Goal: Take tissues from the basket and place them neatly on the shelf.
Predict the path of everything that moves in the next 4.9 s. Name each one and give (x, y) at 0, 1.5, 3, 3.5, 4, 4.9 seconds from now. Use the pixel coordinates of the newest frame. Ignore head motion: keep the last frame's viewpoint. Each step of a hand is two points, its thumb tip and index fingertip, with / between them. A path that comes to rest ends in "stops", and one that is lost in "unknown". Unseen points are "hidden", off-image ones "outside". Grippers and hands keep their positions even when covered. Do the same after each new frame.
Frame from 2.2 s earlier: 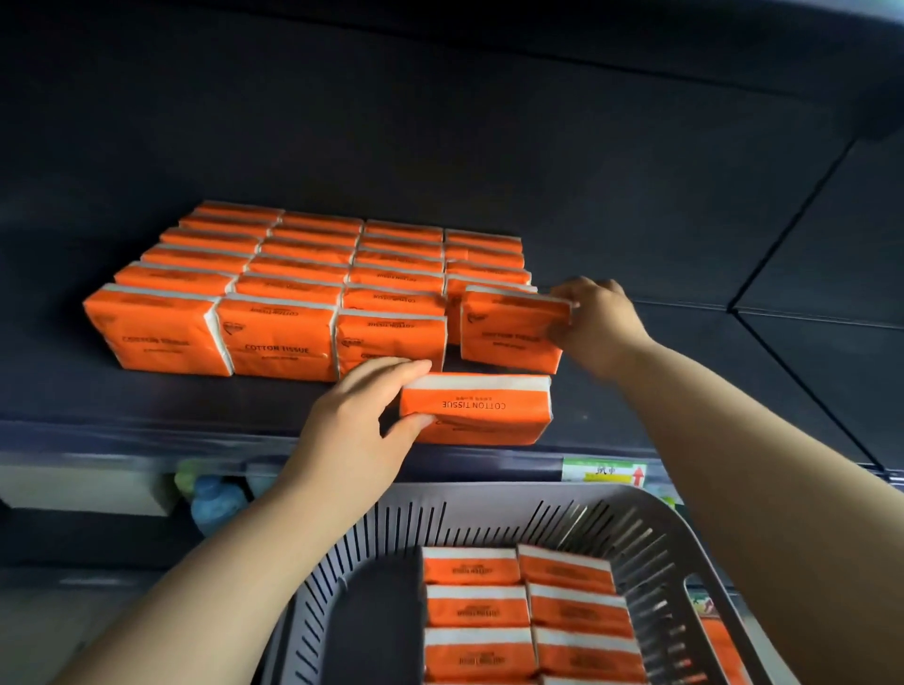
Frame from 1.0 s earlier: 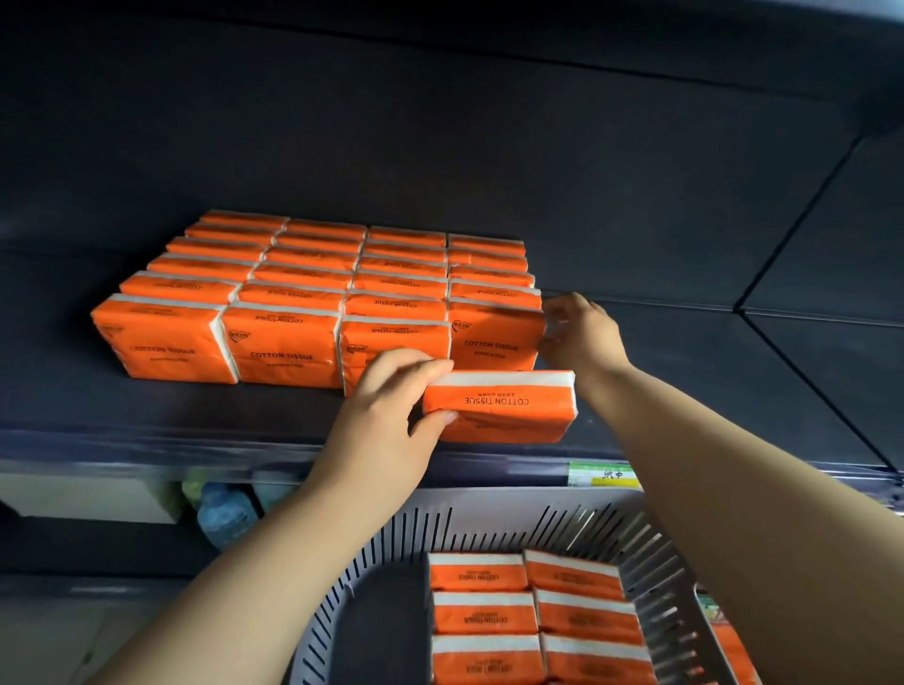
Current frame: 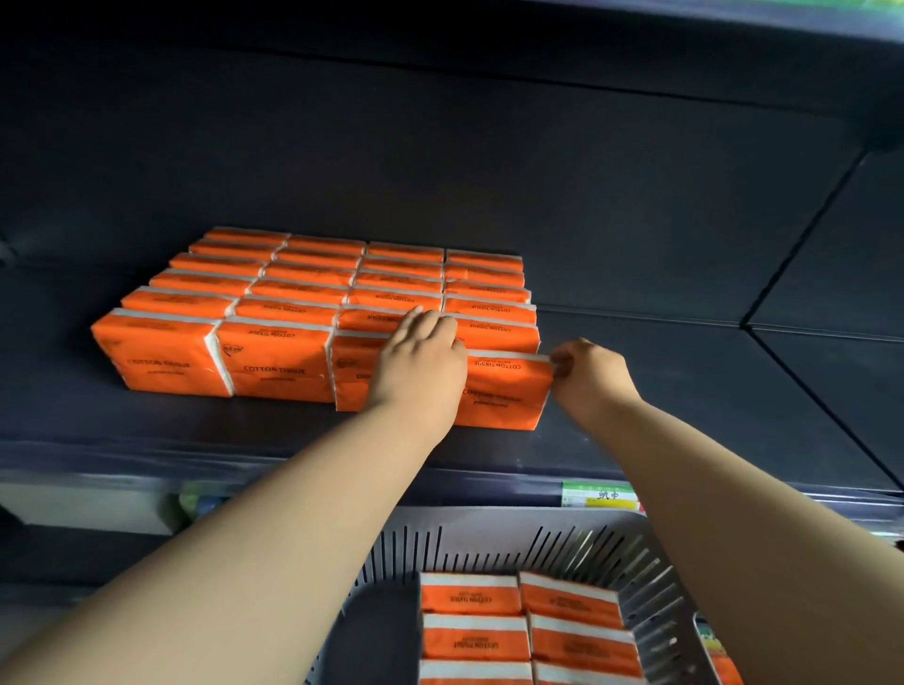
orange tissue pack: hidden outside outside (520, 661) (519, 670) (632, 363)
orange tissue pack: hidden outside outside outside outside (631, 458)
left hand: (460, 360)/(463, 325) outside/(351, 684) outside outside/(495, 658) outside/(486, 683) (590, 454)/(602, 386)
right hand: (564, 364)/(549, 355) outside/(399, 666) outside/(511, 622) outside/(540, 628) outside/(533, 620) (673, 376)/(679, 333)

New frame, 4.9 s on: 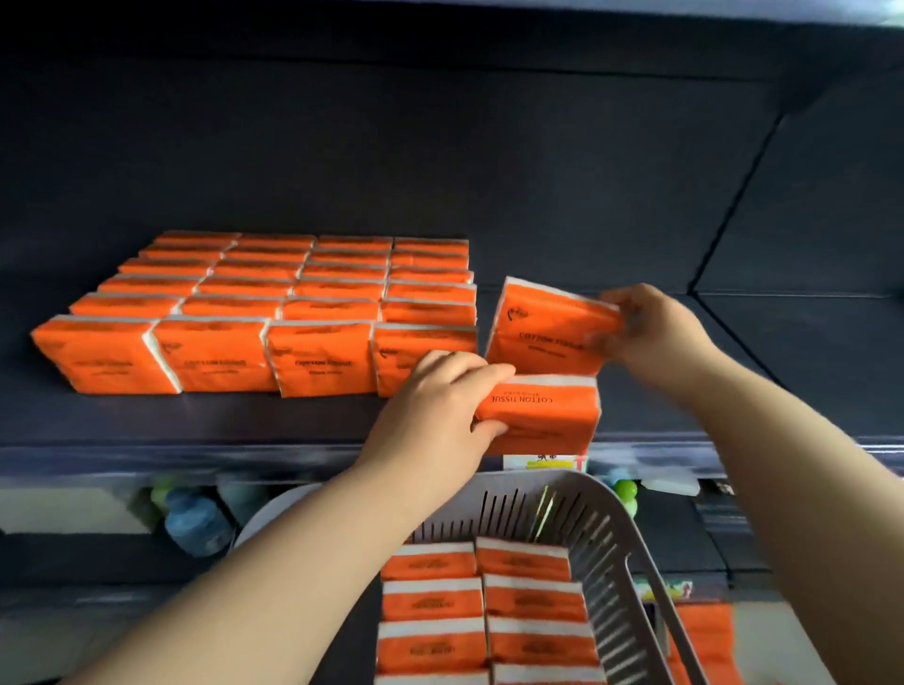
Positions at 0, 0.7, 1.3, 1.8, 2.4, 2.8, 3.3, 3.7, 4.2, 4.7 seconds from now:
orange tissue pack: (552, 331) (523, 273) (504, 265) (509, 249) stops
orange tissue pack: (538, 415) (563, 327) (561, 316) (524, 284) (515, 286) stops
left hand: (506, 415)/(514, 352) (541, 326)/(551, 273) (543, 307)/(553, 259) (504, 272)/(510, 248) (484, 258)/(492, 249) (483, 262)/(493, 237) (483, 287)/(491, 248) (456, 388)/(466, 308) (357, 652)/(349, 556) (340, 663)/(354, 592)
right hand: (591, 340)/(599, 299) (559, 268)/(549, 249) (542, 263)/(538, 242) (567, 246)/(555, 239) (542, 260)/(527, 240) (542, 263)/(526, 239) (538, 279)/(521, 247) (507, 368)/(481, 320) (488, 632)/(474, 556) (471, 645)/(462, 580)

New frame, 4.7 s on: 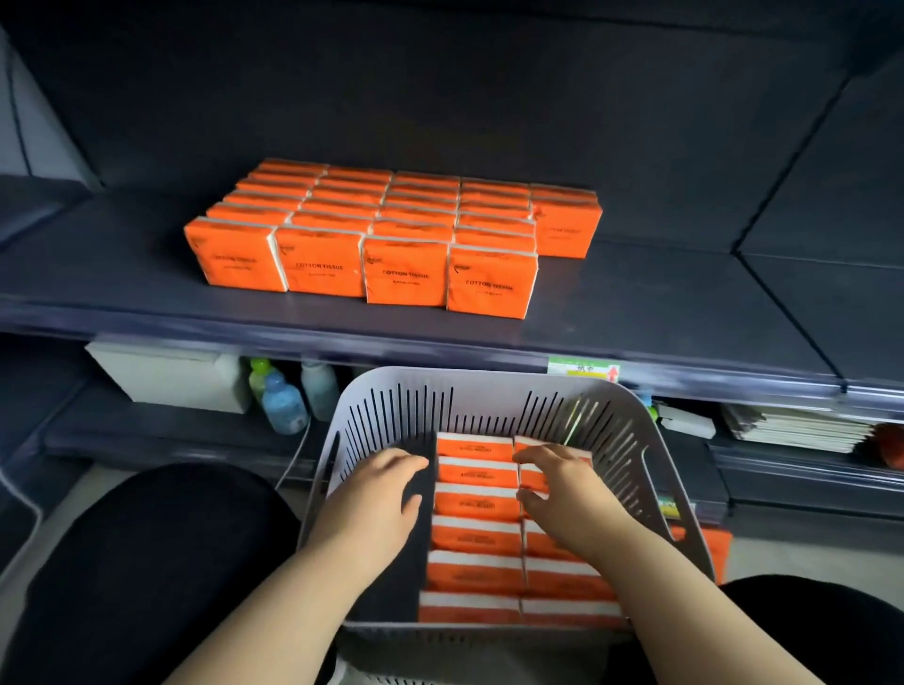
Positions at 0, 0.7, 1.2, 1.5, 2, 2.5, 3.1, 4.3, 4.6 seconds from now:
orange tissue pack: (475, 448) (475, 448) (467, 454) (490, 423) (541, 443) (536, 442) (547, 408) (623, 246) (586, 236)
orange tissue pack: (476, 473) (476, 473) (476, 473) (476, 473) (485, 476) (484, 471) (464, 454) (540, 299) (533, 289)
left hand: (422, 478)/(431, 437) (457, 476)/(461, 441) (457, 471)/(458, 444) (444, 472)/(448, 453) (460, 471)/(456, 456) (460, 465)/(458, 451) (427, 445)/(435, 407) (508, 305)/(512, 261) (507, 296)/(511, 253)
right hand: (516, 485)/(510, 445) (501, 452)/(486, 426) (499, 452)/(490, 437) (524, 423)/(522, 405) (577, 445)/(575, 423) (553, 446)/(556, 420) (565, 412)/(570, 384) (653, 261)/(653, 230) (620, 231)/(606, 213)

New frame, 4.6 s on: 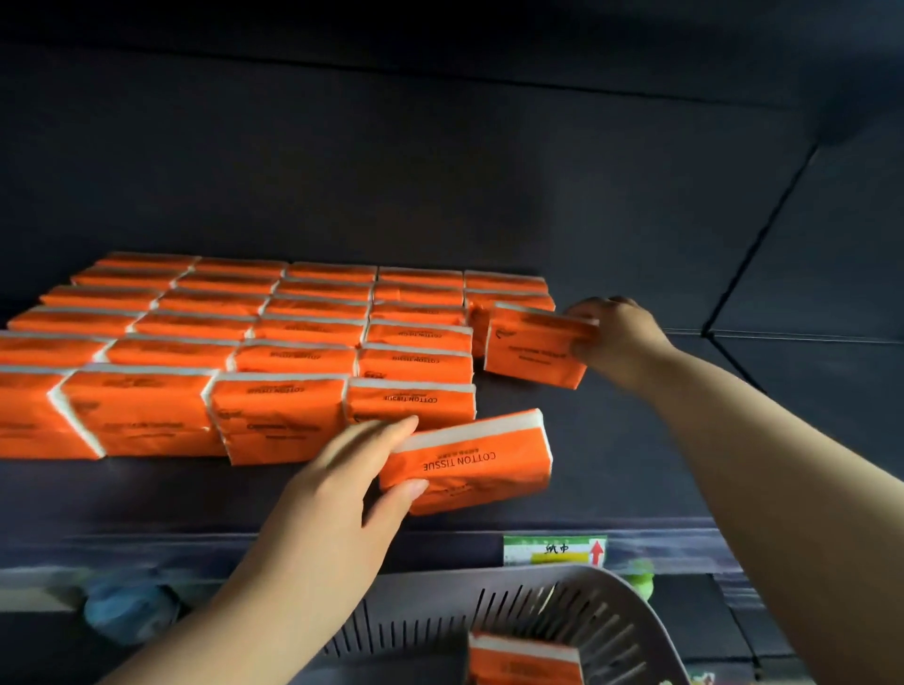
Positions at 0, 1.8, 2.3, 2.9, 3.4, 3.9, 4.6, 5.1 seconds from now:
orange tissue pack: (538, 346) (517, 324) stops
orange tissue pack: (468, 462) (559, 332) (539, 351) (516, 373) stops
left hand: (426, 486)/(428, 412) (519, 317)/(517, 279) unknown
right hand: (581, 337)/(560, 312) (632, 343)/(613, 324) (593, 360)/(570, 340) (596, 356)/(577, 309) (550, 439)/(519, 355) outside/(484, 639) outside outside

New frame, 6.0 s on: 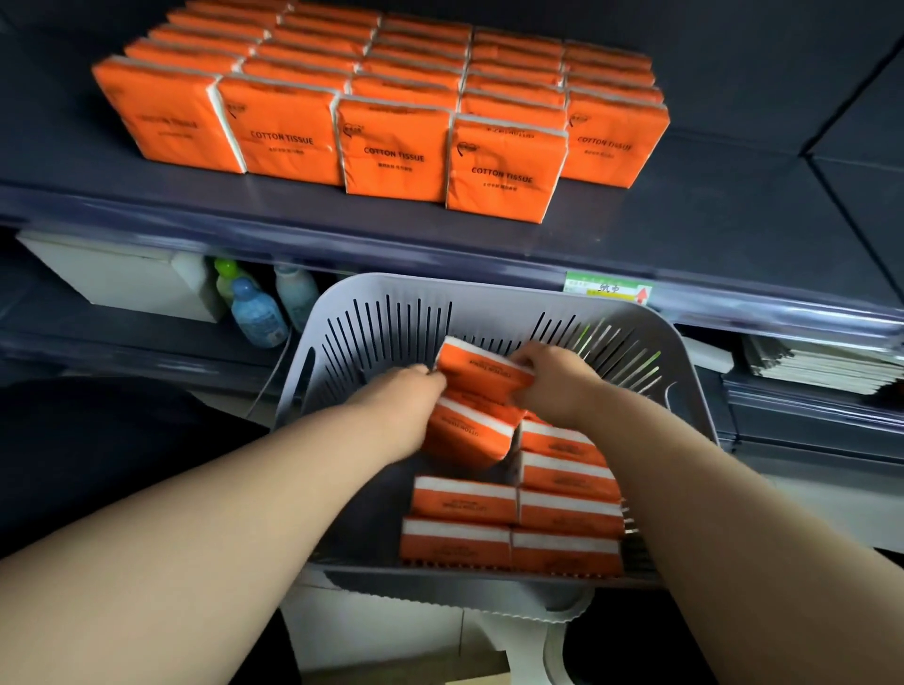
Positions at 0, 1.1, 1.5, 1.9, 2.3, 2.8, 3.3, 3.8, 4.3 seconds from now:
orange tissue pack: (484, 373) (556, 261) (607, 202) (660, 146) (655, 139) (612, 160) (612, 158) (616, 145) (621, 133)
orange tissue pack: (468, 428) (515, 317) (543, 249) (535, 202) (528, 216) (527, 232) (552, 240) (659, 133) (621, 185)
left hand: (429, 412)/(439, 400) (462, 306)/(489, 254) (486, 258)/(503, 201) (487, 218)/(501, 147) (481, 239)/(487, 181) (476, 255)/(492, 192) (510, 252)/(518, 198) (612, 126)/(624, 68) (593, 156)/(604, 96)
right hand: (512, 393)/(505, 366) (583, 294)/(581, 244) (631, 243)/(634, 187) (702, 152)/(736, 109) (697, 141)/(712, 104) (654, 163)/(662, 128) (662, 157)/(663, 127) (720, 126)/(693, 105) (678, 184)/(657, 166)

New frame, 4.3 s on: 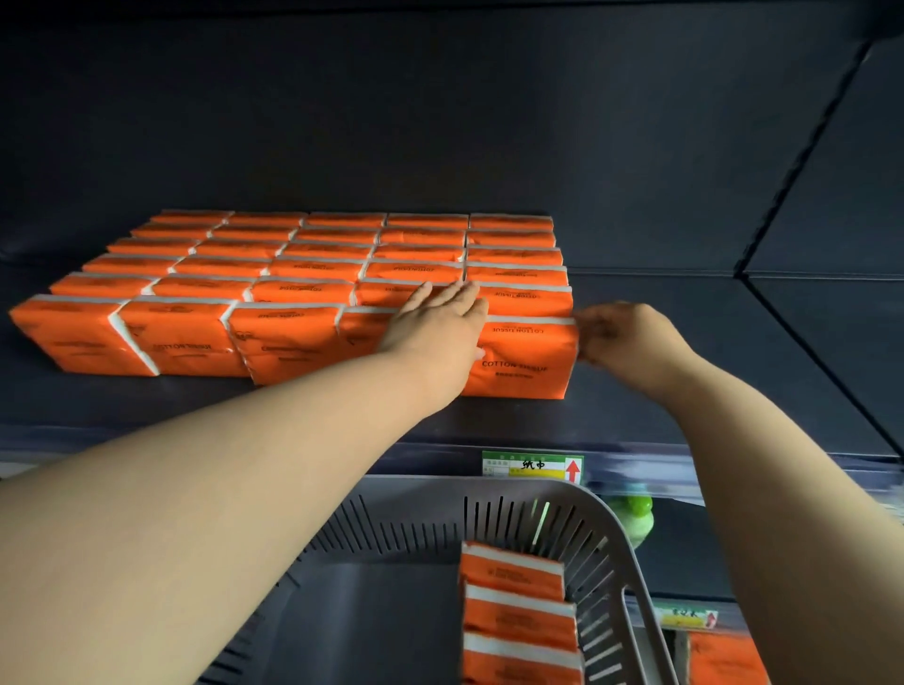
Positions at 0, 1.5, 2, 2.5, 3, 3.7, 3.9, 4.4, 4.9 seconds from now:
orange tissue pack: outside outside outside outside outside (433, 627) (466, 568) (636, 339) (701, 209)
orange tissue pack: outside outside outside outside outside outside outside (643, 454) (774, 252)
left hand: (485, 332)/(489, 274) outside/(336, 630) outside outside outside outside (373, 681)/(408, 600) (555, 431)/(558, 354) (686, 251)/(687, 193)
right hand: (588, 343)/(565, 325) outside/(426, 665) outside outside outside (453, 678)/(452, 596) (497, 615)/(482, 535) (687, 366)/(677, 312) (759, 225)/(733, 214)

